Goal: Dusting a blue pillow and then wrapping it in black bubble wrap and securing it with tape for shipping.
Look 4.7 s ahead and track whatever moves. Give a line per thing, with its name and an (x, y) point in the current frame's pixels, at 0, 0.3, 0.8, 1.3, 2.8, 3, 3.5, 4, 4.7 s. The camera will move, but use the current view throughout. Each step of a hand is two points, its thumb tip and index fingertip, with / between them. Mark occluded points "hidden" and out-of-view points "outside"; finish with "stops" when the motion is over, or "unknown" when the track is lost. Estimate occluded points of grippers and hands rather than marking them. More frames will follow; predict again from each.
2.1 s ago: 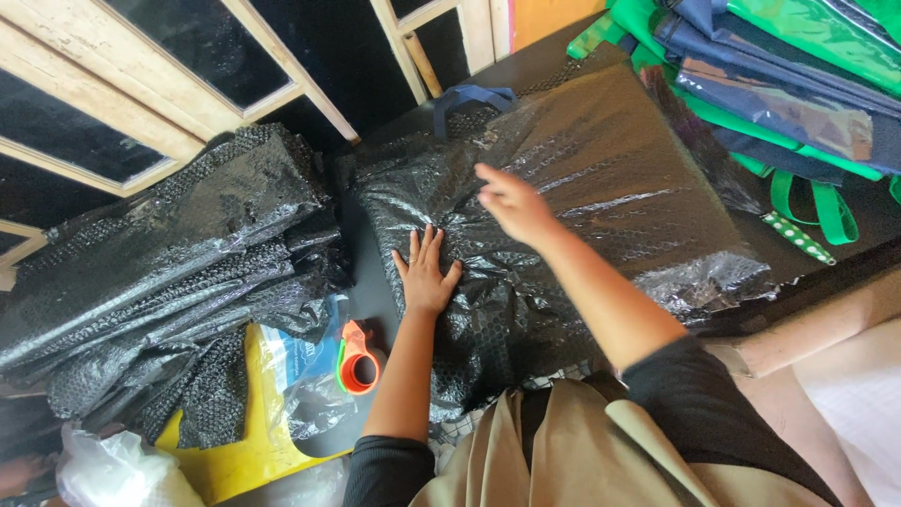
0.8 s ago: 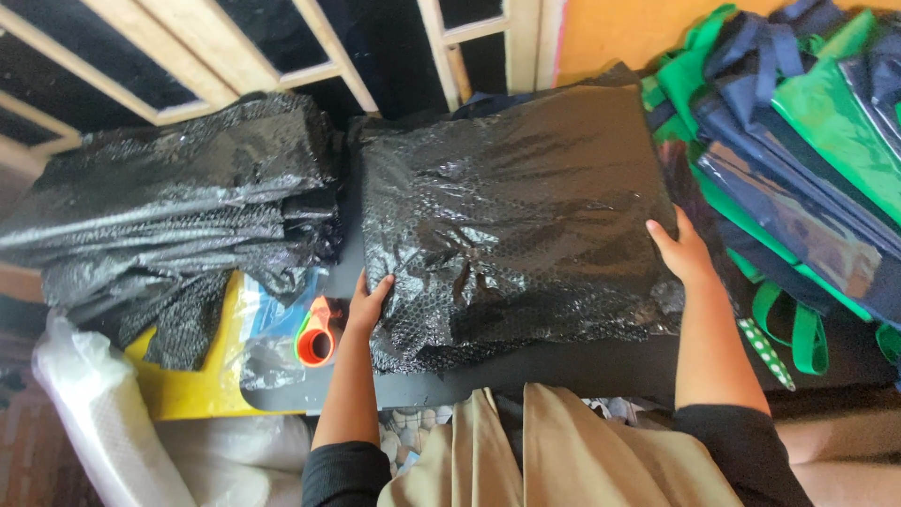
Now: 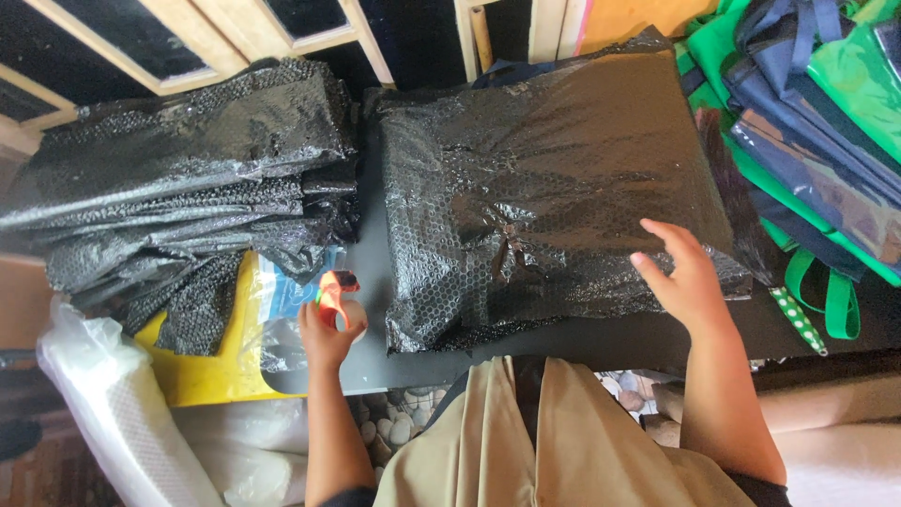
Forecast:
orange tape dispenser: (335, 300) (424, 308) (538, 314) (545, 298) (551, 339) (565, 343) (559, 348) (549, 363) (487, 388)
strip of clear tape: hidden hidden hidden hidden (617, 297) (637, 286) (608, 300) hidden hidden
left hand: (364, 330)/(320, 304) (453, 365)/(408, 286) (555, 373)/(508, 278) (558, 342)/(511, 292) (532, 361)/(513, 366) (542, 376)/(520, 377) (540, 386)/(514, 385) (527, 404)/(502, 393) (468, 427)/(437, 416)
right hand: (636, 257)/(644, 220) (557, 286)/(555, 245) (546, 290)/(567, 232) (565, 265)/(574, 277) (645, 282)/(647, 289) (659, 269)/(665, 272) (621, 276)/(634, 284) (565, 325)/(579, 335) (517, 345)/(525, 353)

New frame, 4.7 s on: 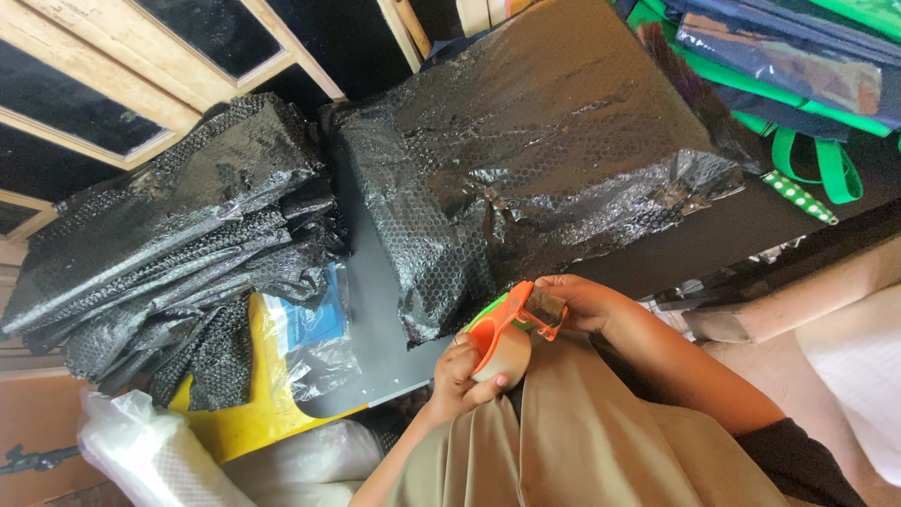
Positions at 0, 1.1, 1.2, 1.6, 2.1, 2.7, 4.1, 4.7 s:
orange tape dispenser: (510, 332) (352, 351) stops
strip of clear tape: hidden (640, 191) (646, 164) (583, 92) (463, 129) (438, 149) (422, 149) (414, 149)
left hand: (503, 375)/(471, 376) (391, 297)/(377, 293) (429, 261)/(409, 253) (442, 197)/(427, 198) (453, 217)/(429, 205) (427, 163)/(416, 144) (408, 154)/(404, 164) (403, 156)/(401, 164)
right hand: (531, 293)/(542, 299) (639, 193)/(636, 190) (645, 167)/(642, 161) (575, 92)/(572, 94) (471, 116)/(467, 115) (448, 143)/(450, 139) (427, 143)/(450, 118) (416, 180)/(411, 143)

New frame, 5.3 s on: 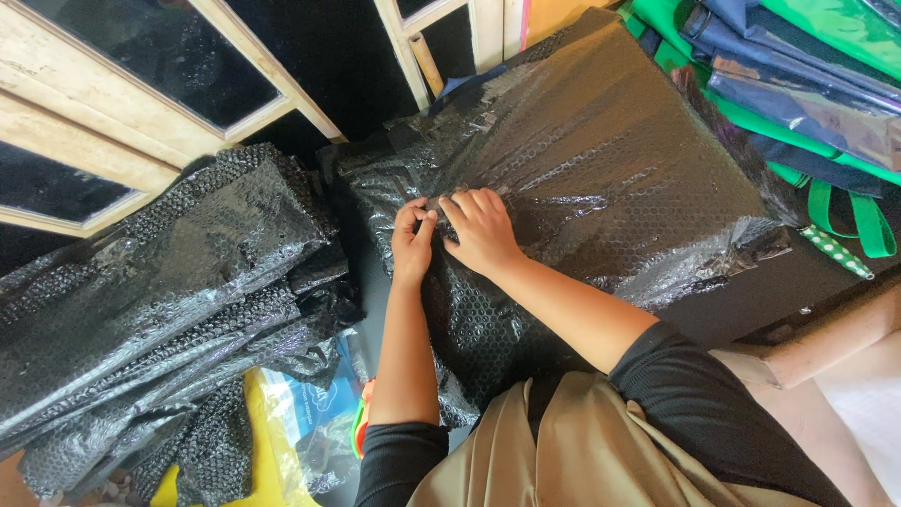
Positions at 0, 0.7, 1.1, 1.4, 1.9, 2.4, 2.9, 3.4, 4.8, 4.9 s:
orange tape dispenser: (362, 422) (362, 422) (362, 422) (362, 422) (362, 422) (362, 422) (362, 422) hidden (390, 394) (411, 389)
left hand: (430, 213)/(427, 224) (458, 248)/(440, 210) (461, 241)/(409, 197) (461, 243)/(409, 196) (452, 251)/(419, 199) (428, 245)/(423, 204) (440, 231)/(433, 199) (460, 241)/(433, 207) (423, 442)/(413, 448) (443, 456)/(432, 459)
right hand: (448, 239)/(440, 201) (446, 207)/(441, 203) (444, 226)/(445, 222) (442, 234)/(448, 224) (438, 275)/(441, 224) (431, 302)/(430, 223) (431, 274)/(427, 231) (448, 260)/(467, 208) (580, 403)/(556, 386) (573, 400)/(547, 362)

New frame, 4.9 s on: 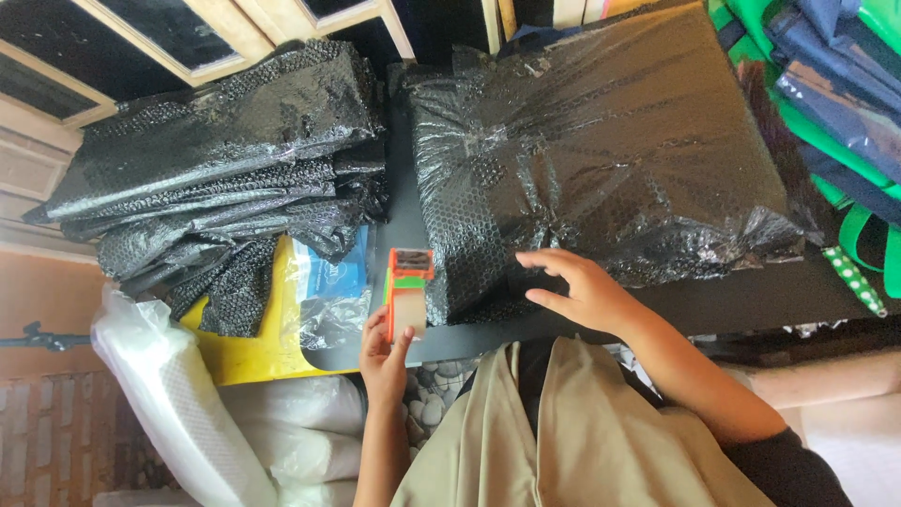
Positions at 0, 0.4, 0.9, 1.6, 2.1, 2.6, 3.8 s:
orange tape dispenser: (407, 293) (535, 306) (587, 321) (625, 340) (553, 338) (478, 361) (502, 350)
left hand: (411, 330)/(402, 331) (547, 356)/(527, 337) (593, 378)/(553, 340) (657, 384)/(603, 357) (569, 367)/(554, 370) (485, 381)/(474, 399) (490, 381)/(473, 395)
right hand: (527, 293)/(517, 259) (551, 269)/(551, 220) (589, 294)/(593, 248) (625, 305)/(635, 289) (564, 302)/(569, 302) (486, 326)/(498, 325) (553, 288)/(562, 280)

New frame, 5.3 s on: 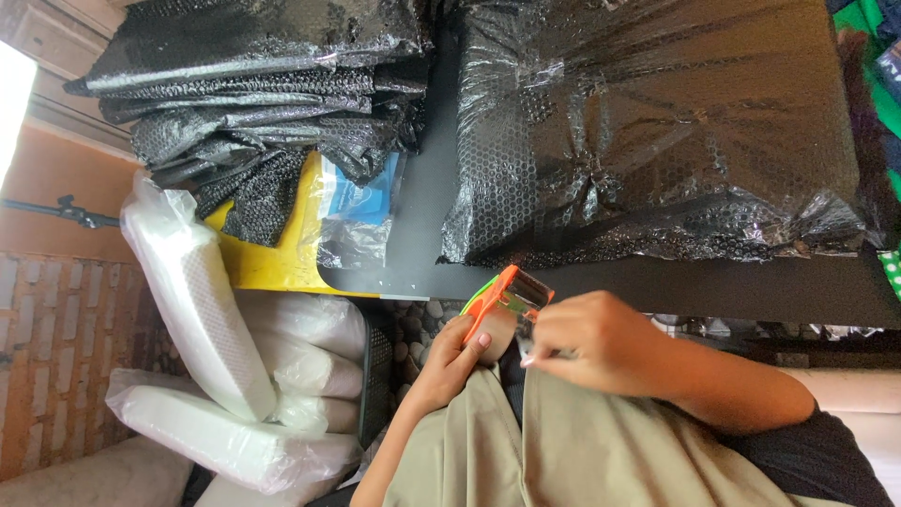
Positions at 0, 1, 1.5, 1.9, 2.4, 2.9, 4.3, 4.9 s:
orange tape dispenser: (503, 311) (501, 321) (458, 340) (415, 368) (322, 384) (308, 406) (306, 380) (312, 391)
strip of clear tape: (525, 342) (544, 274) (474, 289) (429, 298) (383, 308) (349, 293) hidden (325, 321)
left hand: (490, 335)/(477, 350) (486, 345)/(465, 360) (449, 369)/(433, 388) (413, 396)/(401, 412) (311, 409)/(321, 419) (299, 429)/(311, 443) (297, 400)/(309, 417) (275, 393)/(295, 386)
right hand: (531, 355)/(546, 361) (543, 248)/(558, 242) (473, 302)/(490, 305) (442, 323)/(459, 322) (386, 304)/(383, 292) (344, 302)/(347, 286) (342, 368)/(341, 370) (318, 313)/(322, 310)

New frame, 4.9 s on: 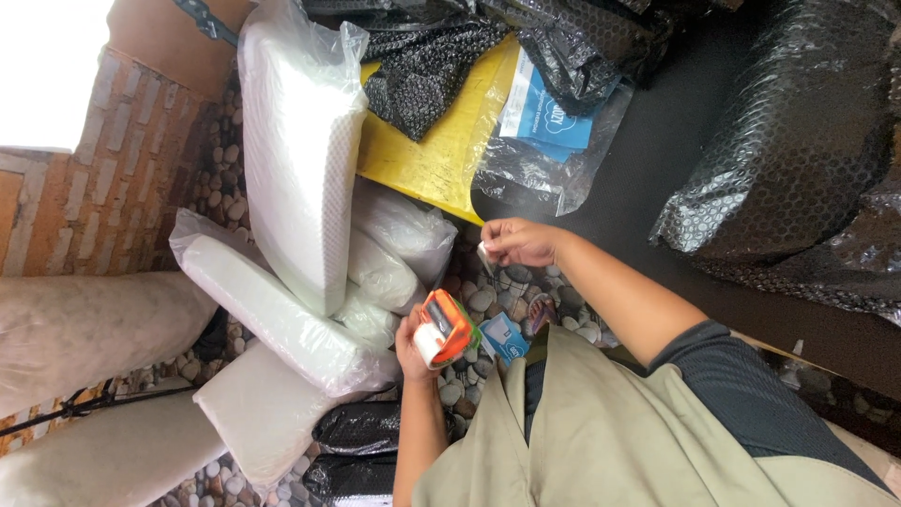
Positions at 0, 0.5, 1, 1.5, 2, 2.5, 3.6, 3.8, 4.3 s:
orange tape dispenser: (445, 330) (496, 338) (521, 325) (531, 319) (518, 295) (512, 271) (522, 289) (523, 291) (537, 302)
strip of clear tape: (487, 259) (498, 281) (513, 278) (503, 275) (493, 264) (491, 241) stops
left hand: (405, 317)/(426, 316) (481, 301)/(497, 273) (502, 292)/(513, 284) (508, 287)/(514, 287) (484, 280)/(484, 282) (480, 260)/(483, 259) (510, 307)/(508, 320) (521, 310)/(514, 323) (526, 326)/(527, 336)
right hand: (483, 248)/(488, 246) (497, 264)/(502, 266) (505, 257)/(511, 257) (503, 264)/(506, 263) (505, 249)/(507, 244) (497, 225)/(500, 220) (531, 271)/(534, 251) (537, 266)/(542, 261) (551, 277)/(561, 276)

